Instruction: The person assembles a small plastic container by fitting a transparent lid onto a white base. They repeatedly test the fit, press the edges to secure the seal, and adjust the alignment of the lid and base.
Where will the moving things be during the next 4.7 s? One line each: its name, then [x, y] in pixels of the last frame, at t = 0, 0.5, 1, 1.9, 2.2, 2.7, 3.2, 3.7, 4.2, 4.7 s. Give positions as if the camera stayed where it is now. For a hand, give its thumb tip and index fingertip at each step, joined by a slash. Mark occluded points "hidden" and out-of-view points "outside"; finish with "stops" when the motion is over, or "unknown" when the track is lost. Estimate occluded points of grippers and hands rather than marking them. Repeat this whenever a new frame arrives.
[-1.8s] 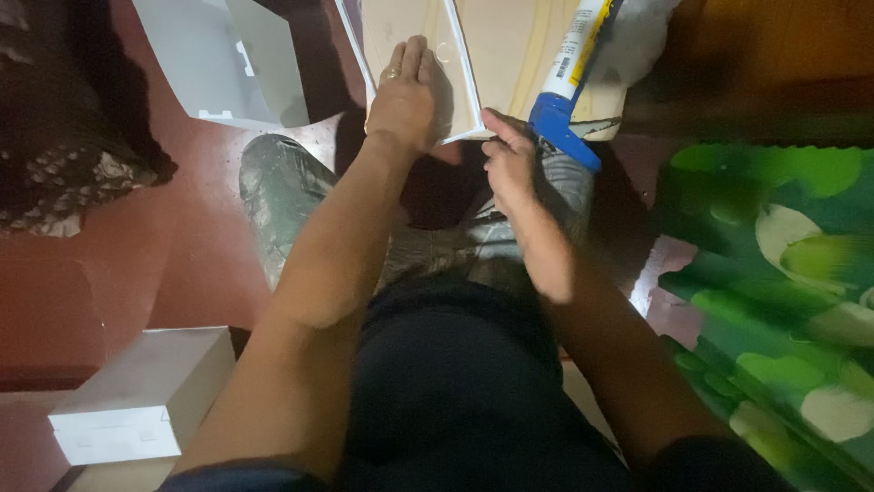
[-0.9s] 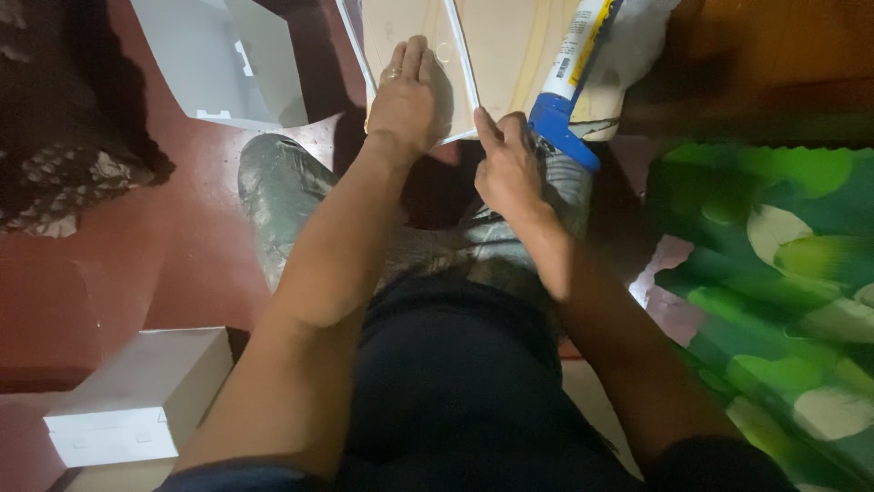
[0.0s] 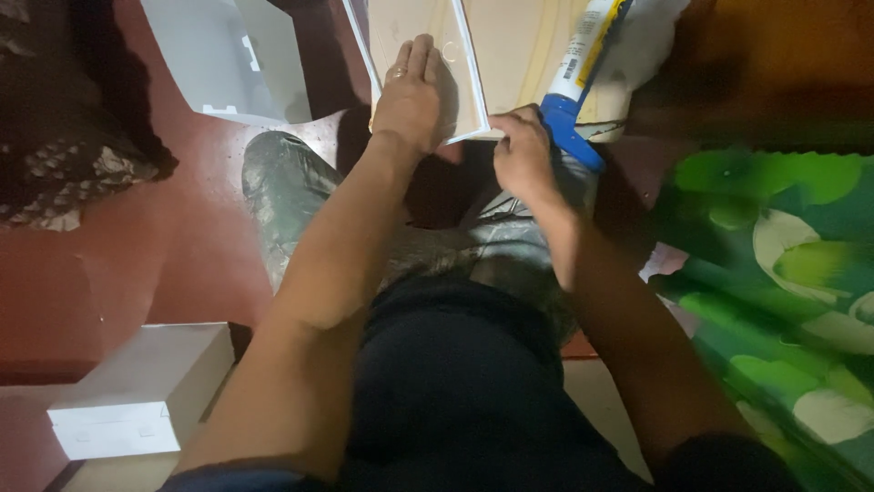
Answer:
left hand: [424, 121]/[429, 44] [427, 118]/[430, 45] [432, 109]/[430, 43] [434, 115]/[428, 44] [432, 106]/[427, 42] [436, 137]/[423, 44] [432, 108]/[421, 45] [443, 135]/[426, 42] [445, 148]/[426, 43] [428, 100]/[424, 35]
right hand: [505, 140]/[490, 121] [496, 145]/[491, 114] [491, 149]/[488, 113] [493, 160]/[499, 106] [496, 147]/[491, 122] [468, 35]/outside outside [472, 13]/outside [480, 47]/[467, 40] [490, 69]/[477, 69]

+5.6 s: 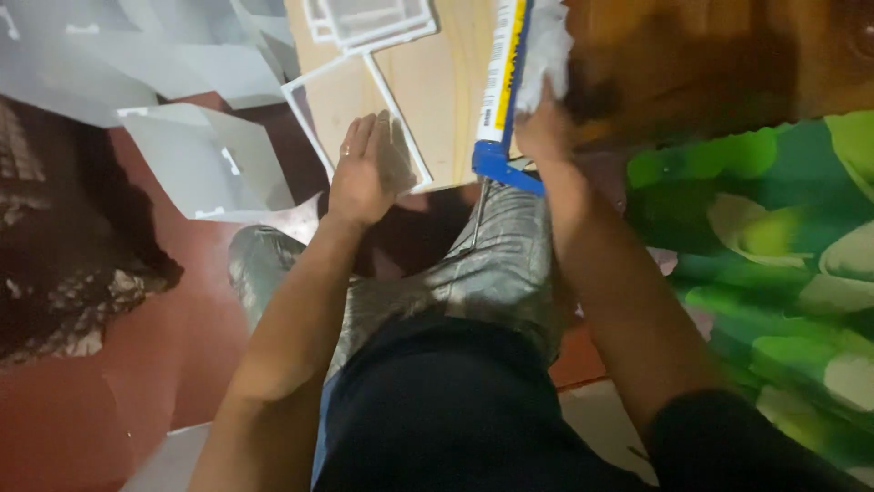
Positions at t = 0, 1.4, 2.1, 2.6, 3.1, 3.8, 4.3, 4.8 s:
clear lid with white frame: [358, 130] [341, 120] [357, 134] [355, 143] [353, 147] [323, 162] [323, 162] [337, 159]
crumpled white tissue: [545, 61] [395, 142] [548, 97] [550, 76] [481, 113] [484, 112] [414, 168] [532, 61]
left hand: [407, 179]/[379, 117] [399, 157]/[402, 146] [329, 164]/[298, 162] [329, 180]/[311, 172] [348, 185]/[314, 168] [288, 188]/[258, 183] [394, 163]/[409, 156] [332, 175]/[274, 179]
right hand: [526, 110]/[551, 70] [419, 177]/[417, 111] [550, 96]/[551, 92] [539, 106]/[572, 48] [427, 169]/[436, 137] [486, 121]/[491, 119] [414, 197]/[383, 172] [520, 99]/[517, 69]

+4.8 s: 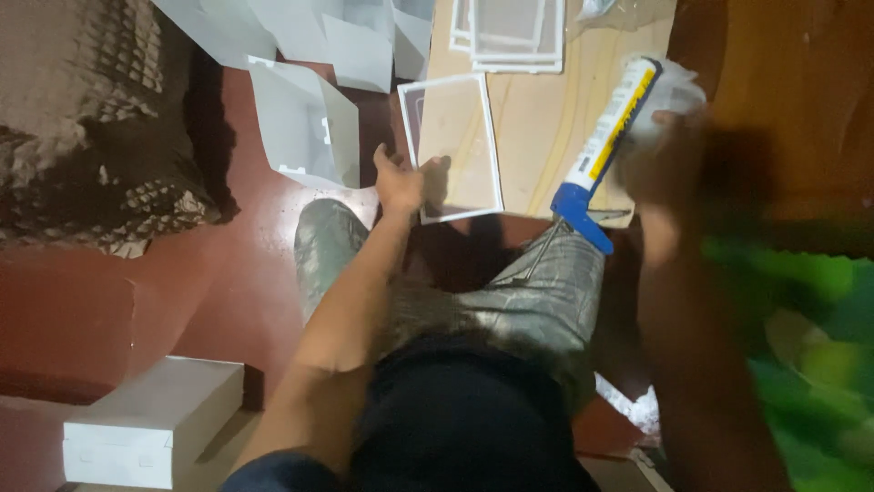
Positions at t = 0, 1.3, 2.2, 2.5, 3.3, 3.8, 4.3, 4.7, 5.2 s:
clear lid with white frame: [451, 146] [388, 176] [465, 141] stops
translucent white box base: [306, 123] [306, 123] [306, 123] [275, 124] [264, 180] [341, 169] [317, 155] [271, 210] [276, 300]
crumpled white tissue: [669, 109] [630, 100] [630, 100] [630, 100] [630, 100] [657, 95] [645, 87] [627, 158] [627, 158]
left hand: [435, 159]/[380, 146] [350, 182]/[296, 165] [346, 131]/[301, 124] [336, 151]/[287, 128] [261, 253]/[255, 233] [355, 202]/[355, 196] [324, 211]/[322, 211] [256, 329]/[255, 327] [242, 477]/[246, 459]
right hand: [647, 142]/[655, 113] [416, 142]/[348, 142] [498, 58]/[512, 47] [499, 93]/[507, 83] [361, 127]/[350, 103] [637, 132]/[666, 92] [582, 117]/[605, 90] [308, 241]/[251, 130] [278, 392]/[241, 357]

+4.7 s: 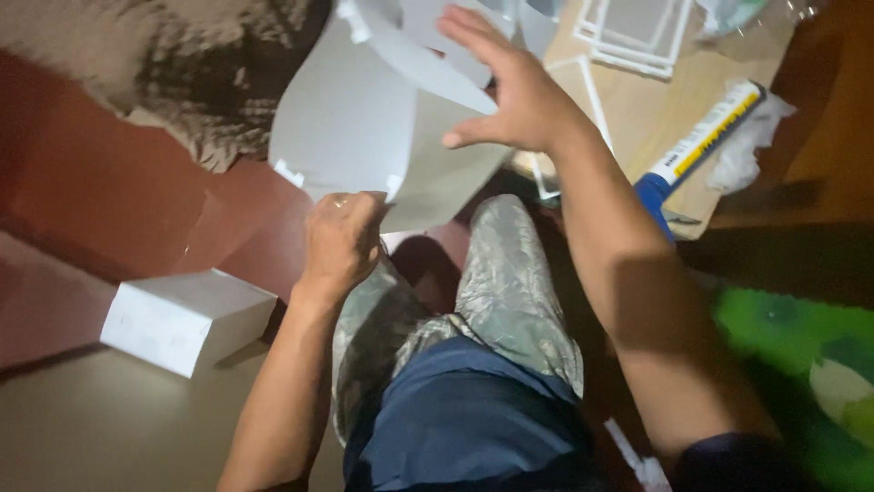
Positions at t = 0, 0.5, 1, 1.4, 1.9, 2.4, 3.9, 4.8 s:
translucent white box base: [382, 130] [309, 301] [292, 372] outside outside [343, 434] [366, 353] [332, 270]
left hand: [376, 207]/[379, 204] [337, 326]/[353, 306] [382, 311]/[372, 267] [405, 304]/[379, 283] [395, 267]/[391, 257] [398, 231]/[380, 237] [390, 209]/[371, 222] [372, 141]/[381, 116]
right hand: [447, 142]/[443, 22] [388, 262]/[363, 223] [376, 301]/[357, 246] [384, 293]/[380, 271] [396, 261]/[411, 261] [402, 231]/[415, 239] [518, 278]/[523, 275] [553, 188]/[573, 161]

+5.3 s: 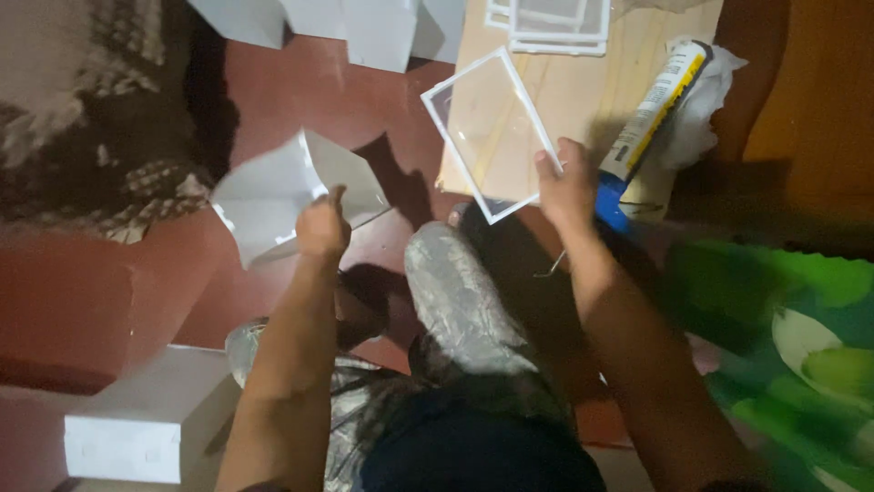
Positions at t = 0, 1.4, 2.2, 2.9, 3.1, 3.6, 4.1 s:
clear lid with white frame: [494, 134] [471, 111] [456, 111] [448, 114] [449, 120] [421, 122] [417, 145]
translucent white box base: [298, 195] [407, 233] stops
crumpled white tissue: [694, 123] [724, 120] [545, 116] [604, 89] [542, 62] [578, 80] [570, 121]
left hand: [333, 210]/[343, 190] [404, 153]/[427, 152] [392, 159]/[412, 160] [387, 163]/[410, 157] [386, 167]/[411, 169] [367, 168]/[390, 159] [365, 156]/[398, 165]
right hand: [543, 155]/[563, 141] [653, 118]/[657, 103] [543, 151]/[541, 147] [597, 105]/[595, 105] [523, 92]/[520, 86] [563, 86]/[568, 68] [528, 103]/[413, 91]

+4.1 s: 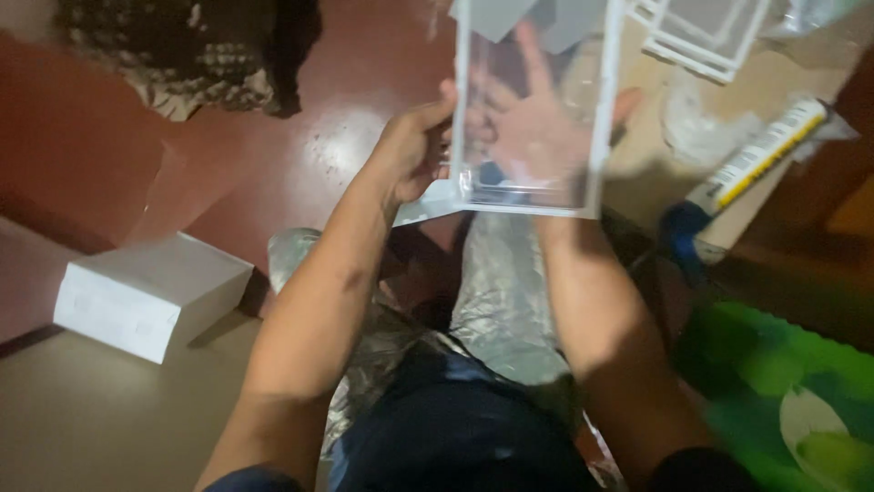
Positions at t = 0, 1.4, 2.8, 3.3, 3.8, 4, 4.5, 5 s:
clear lid with white frame: [535, 93] [518, 85] [460, 153] [444, 149] [435, 161] [433, 158] stops
translucent white box base: [437, 198] [427, 166] [415, 179] [421, 183] [409, 179] [406, 177] [404, 178] [415, 172]
left hand: [444, 90]/[475, 112] [415, 200]/[345, 212] [392, 200]/[354, 175] [355, 191]/[352, 183] [376, 195]/[335, 174] [387, 194]/[323, 176] [403, 201]/[323, 175] [327, 169]/[293, 159]
right hand: [654, 89]/[527, 31] [552, 96]/[479, 22] [455, 215]/[423, 140] [437, 210]/[410, 130] [433, 221]/[396, 154] [429, 218]/[392, 153] [425, 210]/[386, 149] [424, 219]/[381, 153]

